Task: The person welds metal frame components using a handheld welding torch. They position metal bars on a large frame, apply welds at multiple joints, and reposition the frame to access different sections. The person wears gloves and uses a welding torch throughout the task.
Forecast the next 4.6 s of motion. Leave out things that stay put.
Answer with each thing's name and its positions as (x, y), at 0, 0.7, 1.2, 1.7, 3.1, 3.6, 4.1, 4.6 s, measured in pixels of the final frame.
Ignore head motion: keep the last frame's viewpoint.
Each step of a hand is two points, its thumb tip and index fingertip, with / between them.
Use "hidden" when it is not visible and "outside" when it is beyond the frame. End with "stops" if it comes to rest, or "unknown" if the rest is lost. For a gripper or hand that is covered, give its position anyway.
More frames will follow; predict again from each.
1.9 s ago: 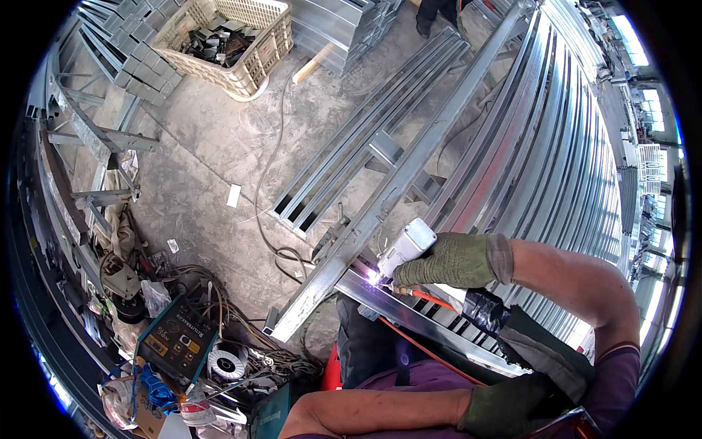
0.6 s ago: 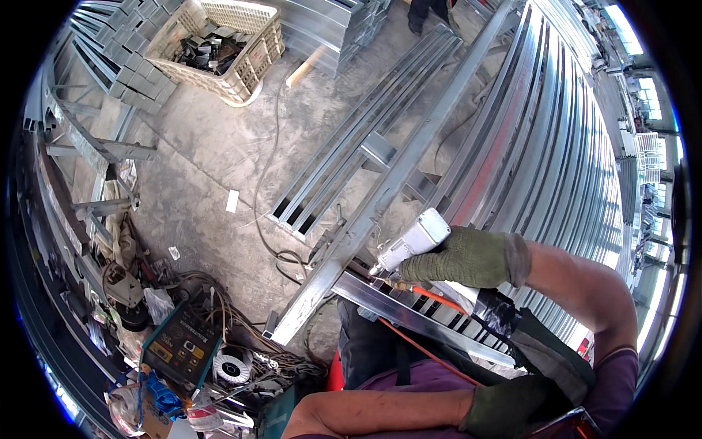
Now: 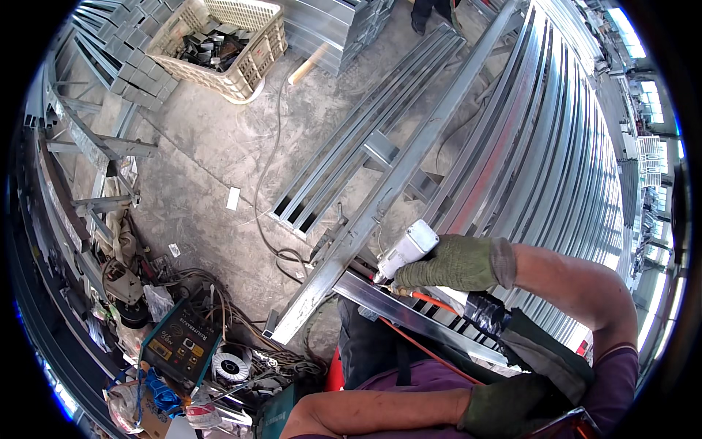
silver handheld welding torch: (408, 248) (409, 250) (414, 252) (424, 250) (416, 258) (428, 258) (466, 248) (463, 282)
left hand: (545, 414)/(569, 388) (545, 421)/(560, 403) (543, 423)/(556, 407) (535, 424)/(546, 409) (532, 414)/(538, 397) (538, 412)/(549, 394) (534, 384)/(524, 375) (310, 291)/(298, 277)
right hand: (396, 277)/(401, 280) (398, 280)/(403, 279) (402, 282)/(399, 279) (414, 280)/(406, 277) (405, 289)/(402, 281) (417, 293)/(407, 283) (460, 289)/(437, 255) (459, 308)/(446, 282)

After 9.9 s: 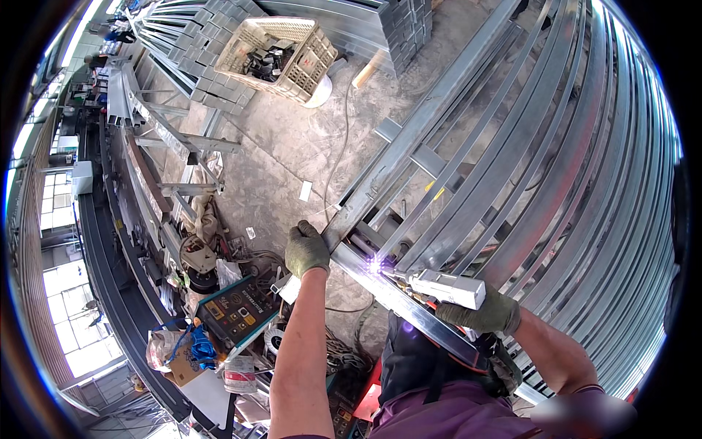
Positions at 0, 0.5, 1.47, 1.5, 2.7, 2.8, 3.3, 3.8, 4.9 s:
silver handheld welding torch: (446, 289) (448, 290) (507, 339) (510, 349) (490, 433) (499, 428) (525, 436) outside outside
left hand: (302, 219)/(304, 233) (302, 220)/(304, 234) (310, 197)/(312, 209) (315, 200)/(314, 208) (412, 405)/(419, 388) (411, 399)/(416, 383) (474, 420)/(473, 403) outside/(498, 427) outside
right hand: (441, 318)/(434, 291) (443, 317)/(436, 291) (478, 359)/(490, 336) (478, 365)/(492, 342) (475, 435)/(495, 428) (485, 432)/(502, 420) outside/(523, 432) outside outside

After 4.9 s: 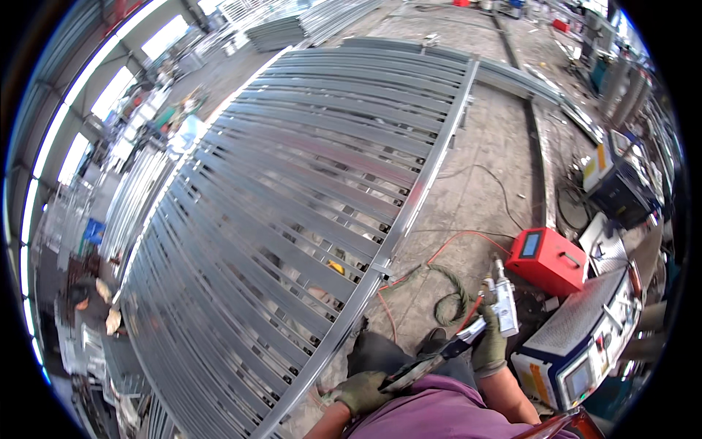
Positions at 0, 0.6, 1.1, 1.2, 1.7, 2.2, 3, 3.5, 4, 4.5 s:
silver handheld welding torch: (503, 305) (543, 222) (467, 152) (449, 143) (409, 87) (407, 120) (397, 147) (374, 129) (370, 205) (372, 216)
left hand: (397, 391)/(386, 385) (456, 306)/(446, 303) (437, 246)/(430, 252) (436, 235)/(428, 244) (449, 187)/(434, 189) (353, 243)/(343, 262) (347, 234)/(341, 255) stops
right hand: (487, 309)/(486, 307) (529, 224)/(525, 226) (455, 156)/(450, 161) (440, 147)/(437, 154) (413, 89)/(409, 103) (410, 135)/(406, 135) (398, 145)/(391, 152) (386, 137)/(387, 146) (382, 202)/(376, 213) (381, 214)/(379, 225)

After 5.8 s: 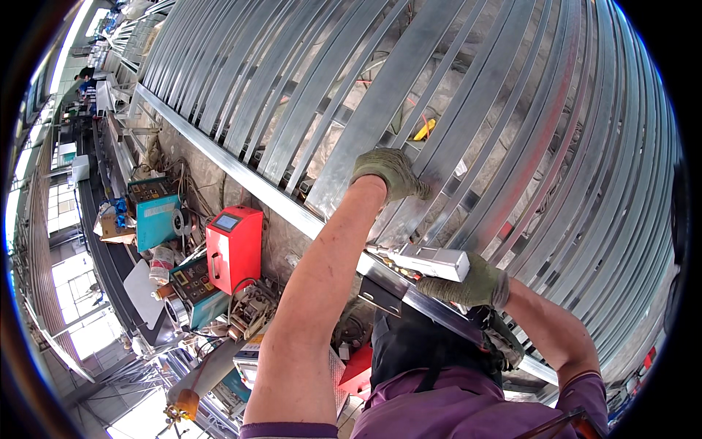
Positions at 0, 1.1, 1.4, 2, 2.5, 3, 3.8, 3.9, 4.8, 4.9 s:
silver handheld welding torch: (430, 261) (435, 265) (437, 266) (440, 269) (443, 271) (446, 275) (452, 279) (452, 279) (458, 285) (459, 285)
right hand: (423, 288)/(417, 266) (428, 293)/(421, 268) (431, 294)/(422, 269) (434, 296)/(426, 270) (437, 300)/(431, 275) (440, 303)/(432, 276) (444, 307)/(437, 282) (445, 308)/(437, 283) (451, 312)/(441, 285) (451, 312)/(442, 286)

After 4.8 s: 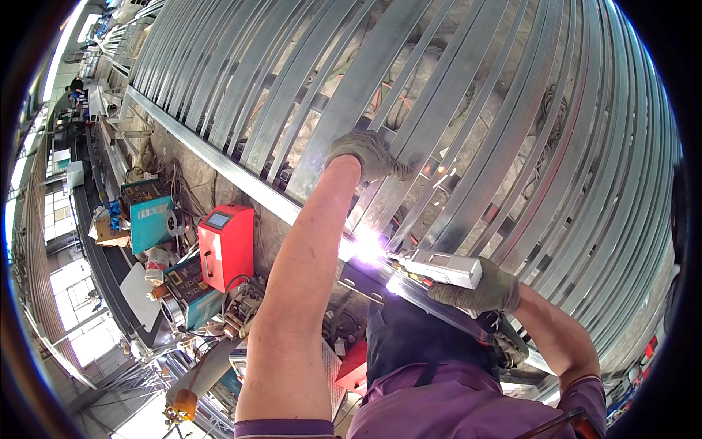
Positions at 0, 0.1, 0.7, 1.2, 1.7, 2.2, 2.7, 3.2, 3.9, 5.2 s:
silver handheld welding torch: (443, 269) (444, 269) (466, 280) (433, 246) (424, 254) (420, 256) (417, 258) (419, 261) (423, 263) (430, 269)
left hand: (410, 178)/(381, 163) (411, 178)/(381, 164) (329, 140)/(307, 130) (259, 166)/(250, 187) stops
right hand: (436, 298)/(426, 271) (436, 297)/(427, 271) (453, 309)/(452, 285) (422, 280)/(418, 254) (415, 284)/(411, 258) (410, 287)/(408, 263) (409, 289)/(409, 266) (411, 289)/(409, 266) (415, 293)/(413, 269) (422, 298)/(420, 275)

